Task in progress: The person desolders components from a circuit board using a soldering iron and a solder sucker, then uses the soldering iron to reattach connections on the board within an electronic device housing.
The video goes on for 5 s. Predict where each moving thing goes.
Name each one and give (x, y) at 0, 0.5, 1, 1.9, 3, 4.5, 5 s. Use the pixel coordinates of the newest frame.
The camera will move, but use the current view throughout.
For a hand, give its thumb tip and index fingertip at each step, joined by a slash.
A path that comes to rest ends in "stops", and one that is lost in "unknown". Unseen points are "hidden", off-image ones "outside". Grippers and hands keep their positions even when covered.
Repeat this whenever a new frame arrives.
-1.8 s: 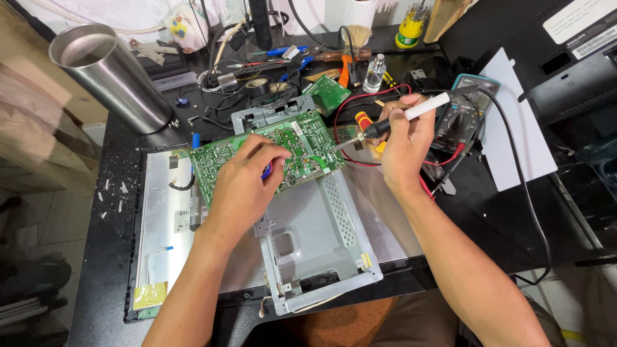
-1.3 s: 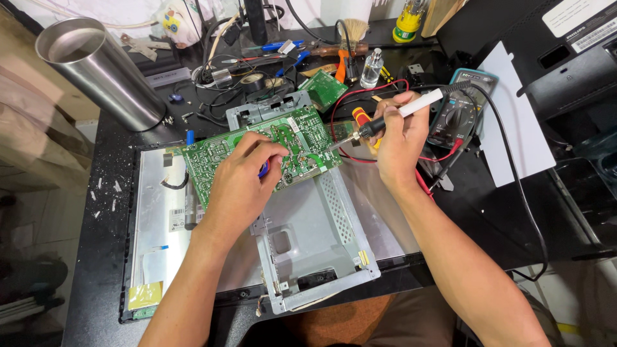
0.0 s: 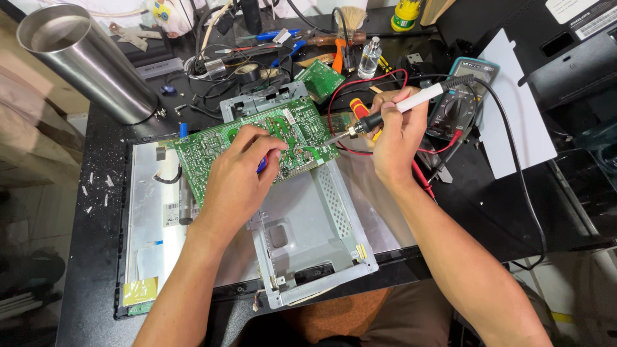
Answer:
red and blue solder wire spool: (262, 165) (263, 165) (265, 167) (268, 167) (272, 168) (275, 171) (276, 171)

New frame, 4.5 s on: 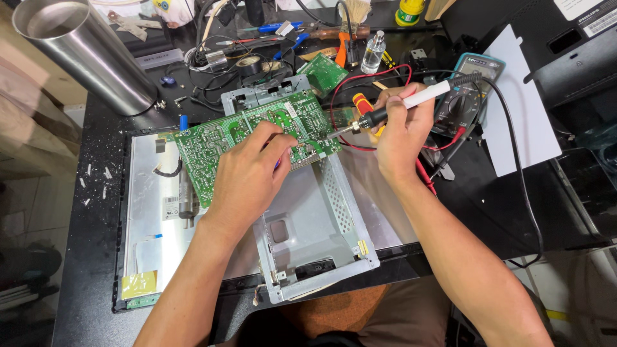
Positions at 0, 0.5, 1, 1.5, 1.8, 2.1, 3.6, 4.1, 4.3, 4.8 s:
soldering iron with white handle: (397, 107) (396, 107) (395, 106) (399, 107) (397, 108) (396, 108) (374, 64) (358, 75) stops
right hand: (394, 98)/(403, 95) (392, 98)/(401, 95) (390, 99)/(400, 96) (394, 98)/(403, 95) (393, 99)/(403, 97) (391, 100)/(402, 96) (375, 71)/(386, 29) (362, 78)/(371, 36) stops

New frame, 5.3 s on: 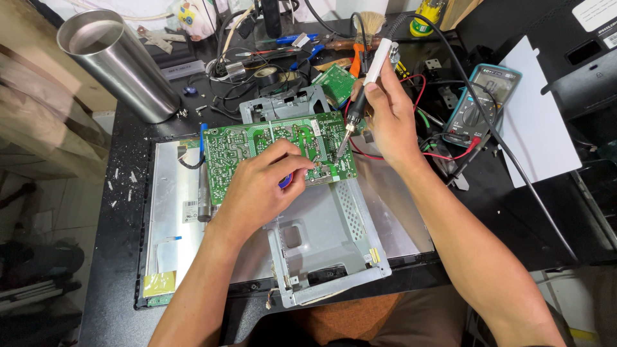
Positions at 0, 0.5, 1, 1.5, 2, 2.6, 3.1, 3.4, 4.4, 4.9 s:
right hand: (371, 87)/(381, 47) (371, 88)/(380, 49) (371, 88)/(380, 49) (370, 87)/(381, 48) (368, 88)/(380, 47) (369, 87)/(381, 44) (369, 88)/(382, 45) (370, 88)/(381, 44) (372, 87)/(383, 46) (382, 83)/(391, 46)

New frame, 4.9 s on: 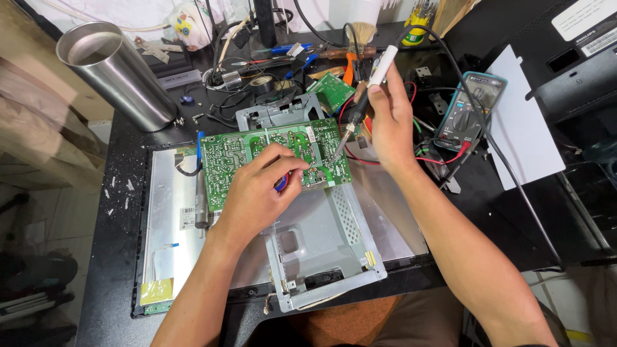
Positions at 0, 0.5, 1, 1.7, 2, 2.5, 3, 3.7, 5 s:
soldering iron with white handle: (370, 92) (379, 86) (377, 88) (372, 93) (384, 87) (387, 90) (383, 99) (382, 105) (382, 107)
red and blue solder wire spool: (281, 183) (263, 173) (148, 152) (164, 173) stops
blue and silver solder sucker: (201, 179) (201, 179) (201, 179) (193, 173) (179, 207) (178, 116) (266, 107) (252, 113) (258, 157)
left hand: (301, 175)/(304, 167) (280, 158)/(281, 147) (154, 156)/(128, 128) (200, 188)/(176, 165) (188, 216)/(164, 175) (203, 154)/(206, 109) (255, 100)/(267, 92) (238, 105)/(252, 92) (263, 159)/(250, 145)
right hand: (373, 90)/(381, 55) (385, 84)/(397, 59) (380, 86)/(398, 64) (378, 88)/(396, 68) (389, 84)/(408, 60) (390, 85)/(407, 63) (382, 93)/(404, 66) (382, 98)/(400, 73) (381, 100)/(400, 80)

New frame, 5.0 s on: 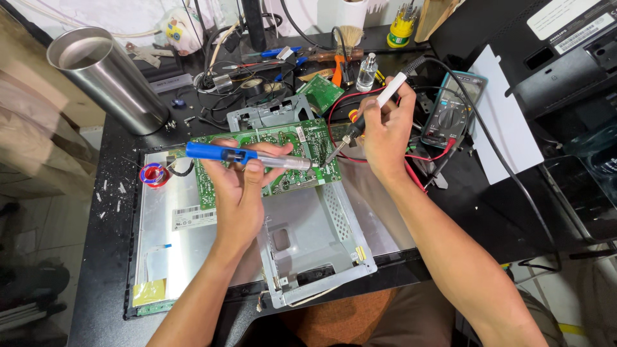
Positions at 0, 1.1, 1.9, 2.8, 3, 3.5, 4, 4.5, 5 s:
soldering iron with white handle: (372, 108) (373, 109) (371, 110) (377, 105) (385, 105) (383, 104) (387, 102) (390, 102) (386, 107)
blue and silver solder sucker: (249, 157) (268, 170) (273, 168) (230, 114) (232, 119) (233, 127) (175, 119) outside (9, 177)
left hand: (254, 159)/(241, 145) (282, 176)/(264, 160) (287, 173)/(274, 160) (176, 89)/(221, 77) (170, 98)/(222, 100) (158, 100)/(219, 130) (116, 102)/(166, 116) outside outside/(8, 162)
right hand: (371, 100)/(389, 80) (371, 101)/(390, 80) (370, 101)/(388, 80) (378, 100)/(394, 79) (387, 95)/(402, 79) (385, 96)/(405, 76) (386, 96)/(406, 75) (390, 101)/(386, 102) (387, 100)/(377, 109)

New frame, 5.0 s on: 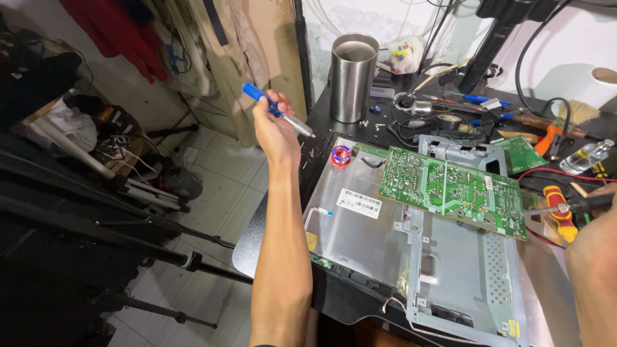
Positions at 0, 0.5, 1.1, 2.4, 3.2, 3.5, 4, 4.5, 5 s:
soldering iron with white handle: (600, 200) (606, 197) (612, 203) (616, 201) (606, 210) (609, 217) (606, 223) (605, 230) (606, 231)
blue and silver solder sucker: (277, 110) (275, 104) (285, 108) (431, 118) (465, 153) (469, 156) (469, 155) (473, 157) (478, 164)
left hand: (263, 99)/(275, 100) (259, 93)/(275, 82) (277, 96)/(287, 104) (424, 110)/(434, 105) (461, 147)/(468, 140) (472, 154)/(475, 145) (472, 154)/(476, 145) (479, 157)/(479, 147) (487, 167)/(485, 156)
right hand: (606, 194)/(584, 197) (611, 197)/(587, 202) outside/(594, 209) outside (616, 200)/outside (615, 208)/outside (611, 215)/outside (611, 222)/outside (612, 222)/outside

